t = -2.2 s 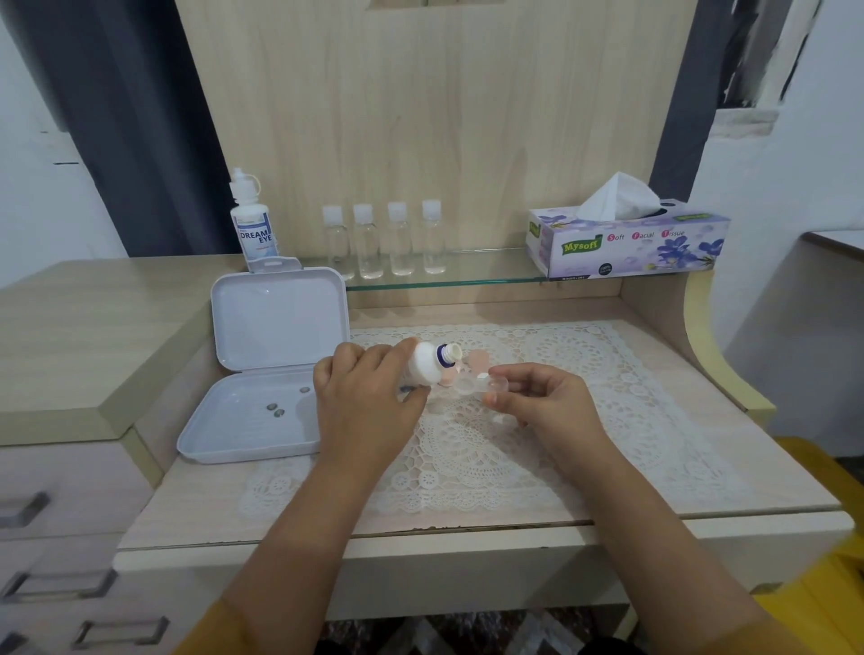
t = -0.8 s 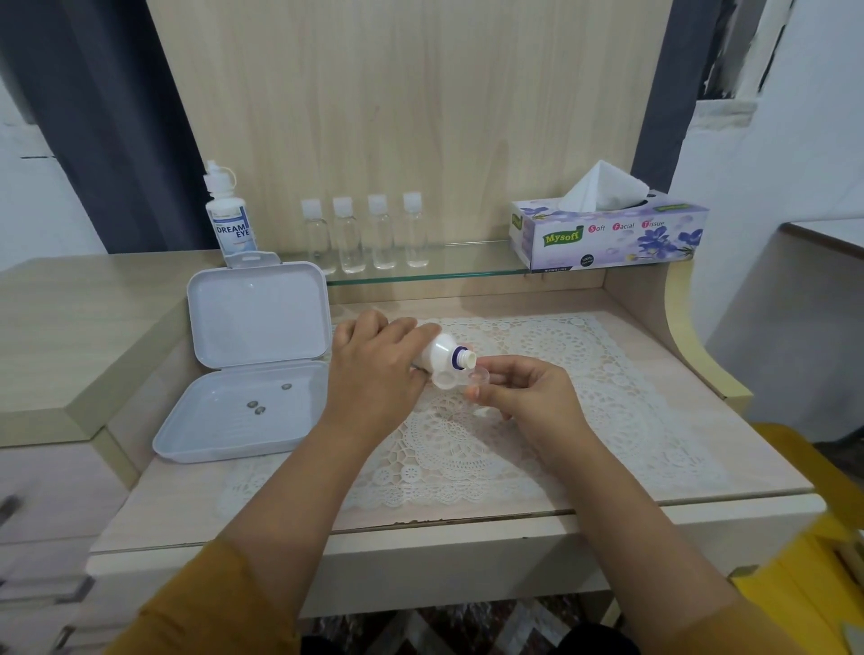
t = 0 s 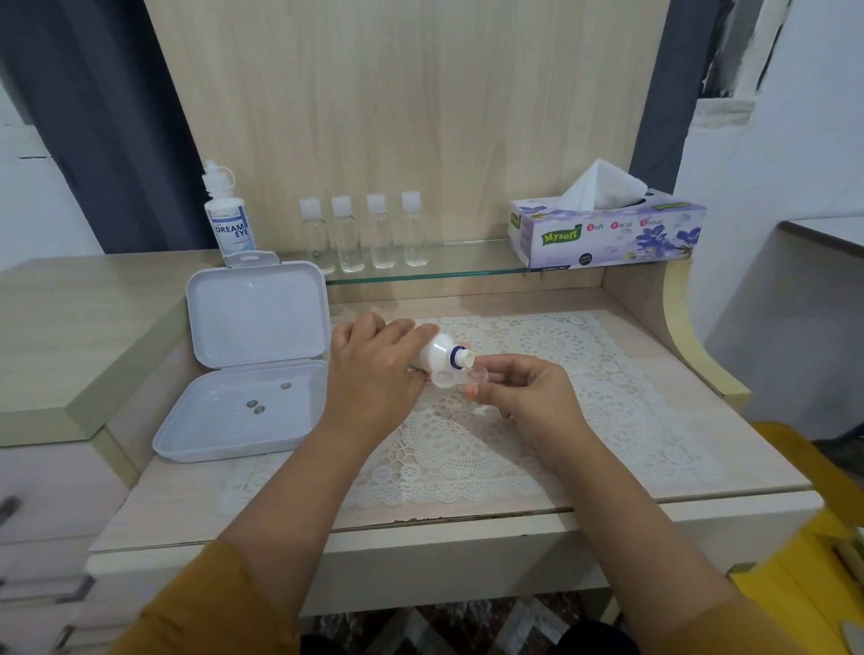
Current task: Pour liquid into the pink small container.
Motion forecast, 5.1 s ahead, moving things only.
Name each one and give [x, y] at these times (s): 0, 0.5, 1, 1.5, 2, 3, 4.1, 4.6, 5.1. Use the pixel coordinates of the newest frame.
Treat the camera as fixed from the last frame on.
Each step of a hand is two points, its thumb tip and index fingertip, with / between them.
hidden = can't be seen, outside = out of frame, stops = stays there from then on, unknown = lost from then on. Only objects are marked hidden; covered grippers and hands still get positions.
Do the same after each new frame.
white solution bottle: [431, 351] [400, 343] [391, 355] stops
white bottle cap: [464, 371] [464, 371] [464, 371] [464, 371] [464, 371] [477, 362] [418, 322] [419, 323] [402, 316]
contact lens case with clear base and pink lids: [460, 378] [458, 379] [454, 387] [446, 398] [446, 407] stops
left hand: [420, 361]/[428, 330] [418, 356]/[403, 312] [412, 367]/[389, 323] [411, 369]/[386, 325] [410, 369]/[384, 325] [406, 374]/[385, 341] [409, 375]/[386, 341] [409, 376]/[386, 343] [412, 369]/[382, 349]
right hand: [466, 394]/[468, 367] [464, 397]/[467, 370] [457, 403]/[461, 379] [451, 405]/[455, 382] [453, 409]/[456, 385] [476, 355]/[476, 341] [430, 315]/[419, 296] [440, 296]/[436, 320] [437, 310]/[444, 283]

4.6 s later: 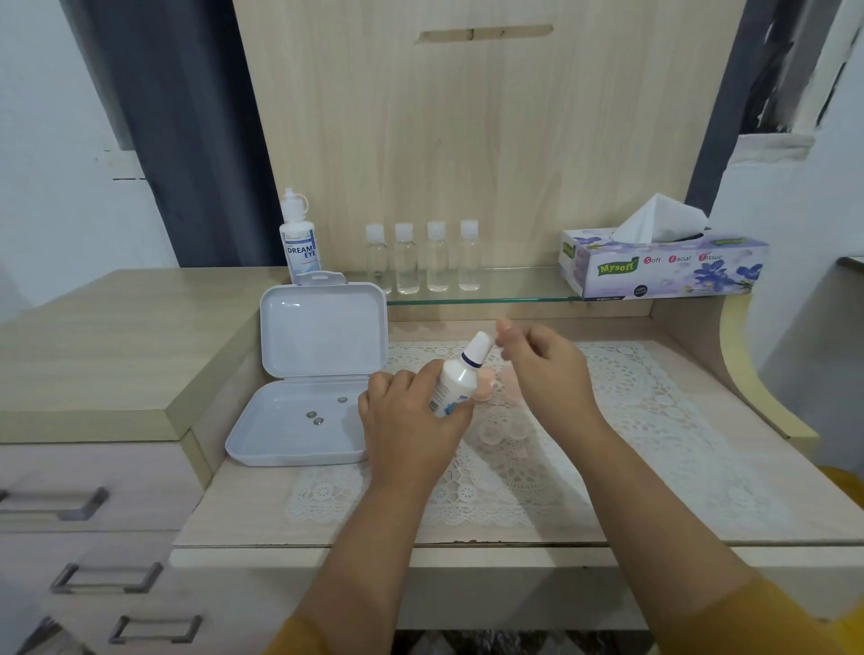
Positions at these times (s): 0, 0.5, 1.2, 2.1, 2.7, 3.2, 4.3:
white solution bottle: [454, 386] [451, 383] [414, 375] [414, 383] stops
white bottle cap: [478, 347] [462, 340] [411, 334] stops
pink lens case lid: hidden hidden [560, 408] [538, 414] [523, 418] [517, 427] [518, 427]
left hand: [466, 398]/[444, 365] [469, 391]/[440, 371] [433, 379]/[394, 382] [505, 438]/[492, 405] [500, 434]/[495, 413] stops
right hand: [502, 323]/[495, 345] [499, 336]/[504, 310] [571, 411]/[559, 370] [549, 400]/[549, 387] [523, 420]/[519, 375] [520, 431]/[510, 382] [510, 427]/[509, 379]

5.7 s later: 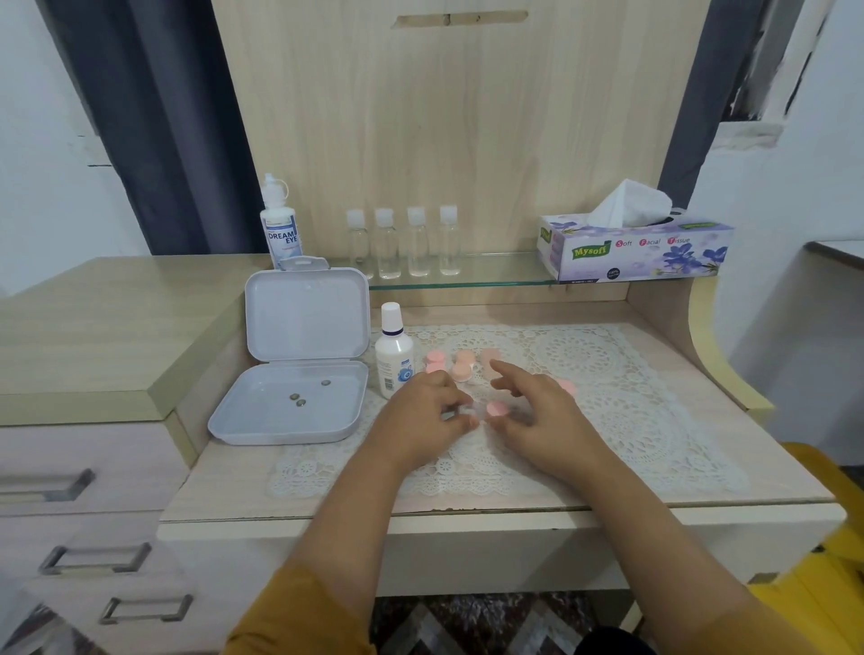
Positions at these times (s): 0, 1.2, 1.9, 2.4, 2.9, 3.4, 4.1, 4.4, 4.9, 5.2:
pink lens case lid: [566, 388] [564, 389] [486, 391] [471, 404] stops
left hand: [480, 410]/[476, 394] [482, 416]/[474, 384] [450, 409]/[469, 391] [445, 404]/[468, 395] [477, 411]/[478, 387] [485, 414]/[482, 397] [489, 417]/[480, 388] [483, 413]/[486, 393] [488, 415]/[474, 403] [490, 418]/[475, 399]
right hand: [487, 406]/[489, 356] [558, 390]/[545, 357] [487, 397]/[472, 355] [465, 406]/[455, 353] [489, 420]/[487, 356] [494, 416]/[493, 375] stops

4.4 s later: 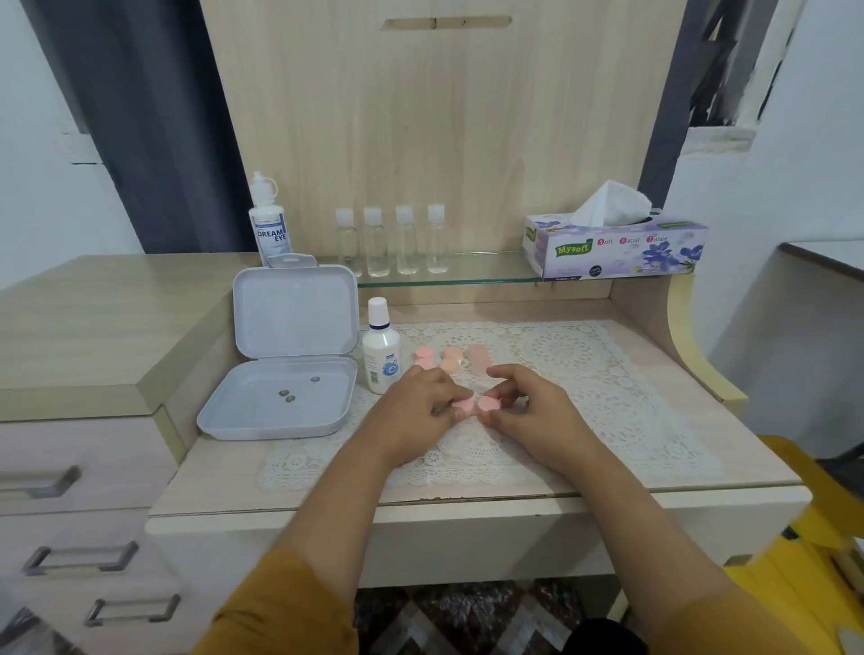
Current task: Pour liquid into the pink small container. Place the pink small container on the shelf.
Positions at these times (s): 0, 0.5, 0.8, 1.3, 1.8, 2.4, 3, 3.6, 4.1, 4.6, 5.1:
contact lens case with clear base and pink lids: [475, 409] [475, 408] [476, 408] [474, 408] [475, 407] [475, 409] [479, 399] [498, 356] [515, 278] [509, 270] [501, 270]
pink lens case lid: [487, 402] [487, 403] [488, 403] [486, 403] [488, 403] [489, 405] [492, 399] [509, 358] [521, 281] [514, 272] [506, 272]
pink lens case lid: [463, 404] [461, 401] [462, 401] [462, 403] [463, 401] [463, 402] [467, 391] [488, 347] [508, 272] [506, 265] [496, 265]
left hand: [470, 406]/[473, 387] [475, 408]/[462, 397] [477, 411]/[462, 393] [468, 406]/[467, 394] [471, 409]/[470, 397] [471, 409]/[470, 398] [447, 387]/[459, 374] [449, 390]/[450, 397] stops
right hand: [481, 410]/[483, 371] [480, 409]/[483, 372] [480, 410]/[483, 373] [479, 412]/[480, 380] [479, 410]/[474, 396] [478, 409]/[477, 393] [485, 400]/[482, 396] [499, 361]/[503, 353] [519, 280]/[519, 285] [515, 271]/[520, 271] [511, 274]/[510, 271]

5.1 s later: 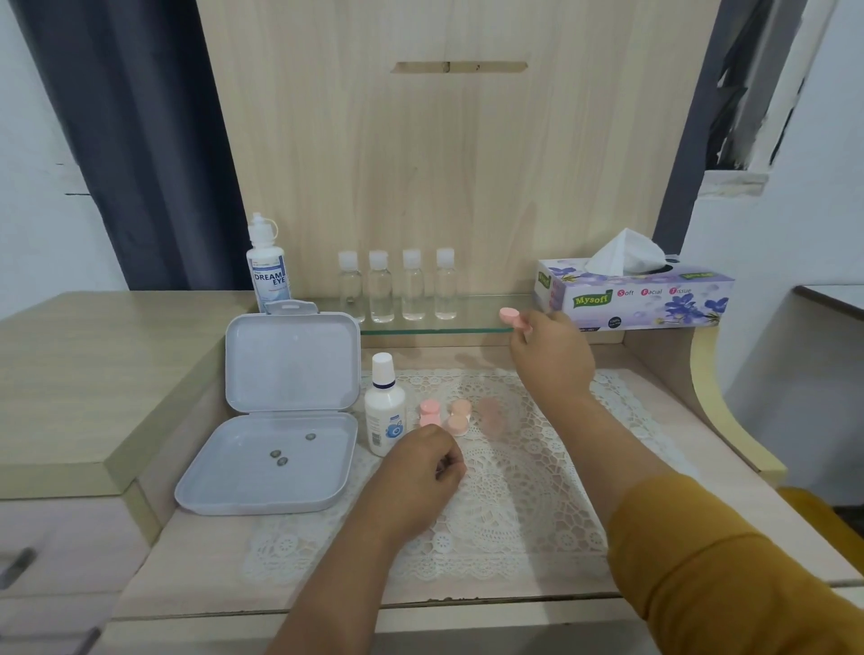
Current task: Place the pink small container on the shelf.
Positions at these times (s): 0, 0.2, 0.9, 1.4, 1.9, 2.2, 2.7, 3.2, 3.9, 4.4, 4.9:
contact lens case with clear base and pink lids: [514, 320] [510, 319] [481, 314] stops
pink lens case lid: [520, 323] [515, 320] [481, 316] stops
pink lens case lid: [509, 315] [505, 312] [477, 307] stops
translucent pale pink lens case: [490, 416] [490, 416] [490, 416] [490, 416] [490, 416] [490, 416] [489, 416] [494, 421] [484, 465] [486, 473] [482, 473]
translucent pale pink lid: [491, 423] [491, 423] [491, 423] [491, 423] [491, 423] [491, 423] [491, 422] [500, 426] [499, 466] stops
left hand: [462, 458]/[461, 467] [462, 459]/[462, 466] [460, 458]/[462, 467] [461, 457]/[463, 465] [460, 457]/[460, 465] [459, 457]/[460, 462] [459, 461]/[463, 468] [460, 463]/[461, 468] [478, 471]/[477, 431] [477, 473]/[479, 450] [477, 474]/[483, 453]
right hand: [526, 324]/[523, 319] [513, 316]/[517, 314] [490, 312]/[485, 308] [487, 312]/[480, 305] [486, 313]/[479, 304] [511, 322]/[506, 306] [493, 426]/[505, 437] [499, 427]/[511, 442] [492, 465]/[492, 453] [467, 487]/[498, 474] [490, 471]/[488, 467]

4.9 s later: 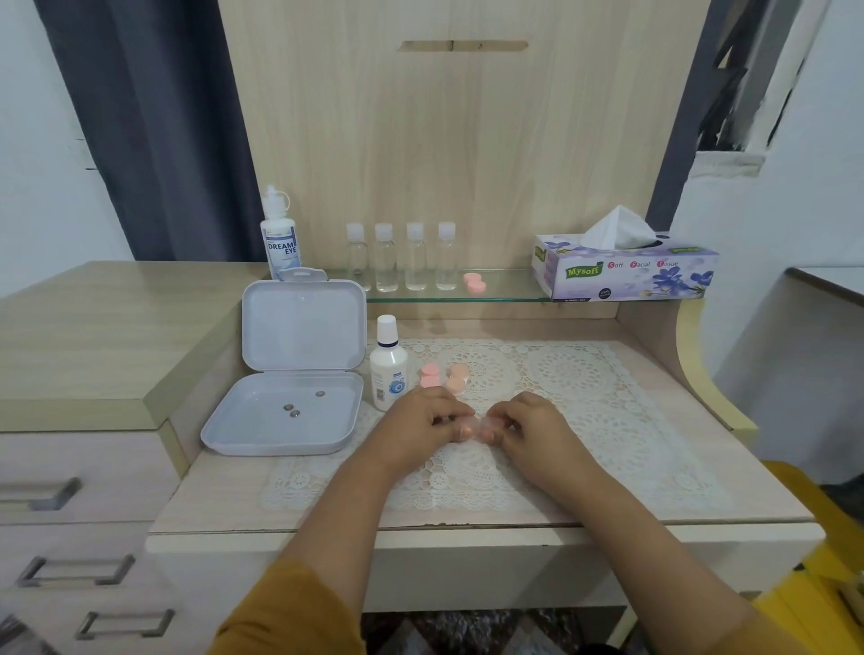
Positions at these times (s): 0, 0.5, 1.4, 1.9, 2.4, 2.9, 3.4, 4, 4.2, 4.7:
translucent pale pink lid: [489, 425] [490, 425] [492, 425] [493, 424] [511, 404] [512, 414] hidden hidden hidden hidden
right hand: [483, 424]/[482, 422] [483, 424]/[485, 395] [475, 430]/[493, 384] [488, 421]/[493, 384] [516, 412]/[509, 375] [515, 411]/[513, 386] [480, 423]/[484, 408] stops

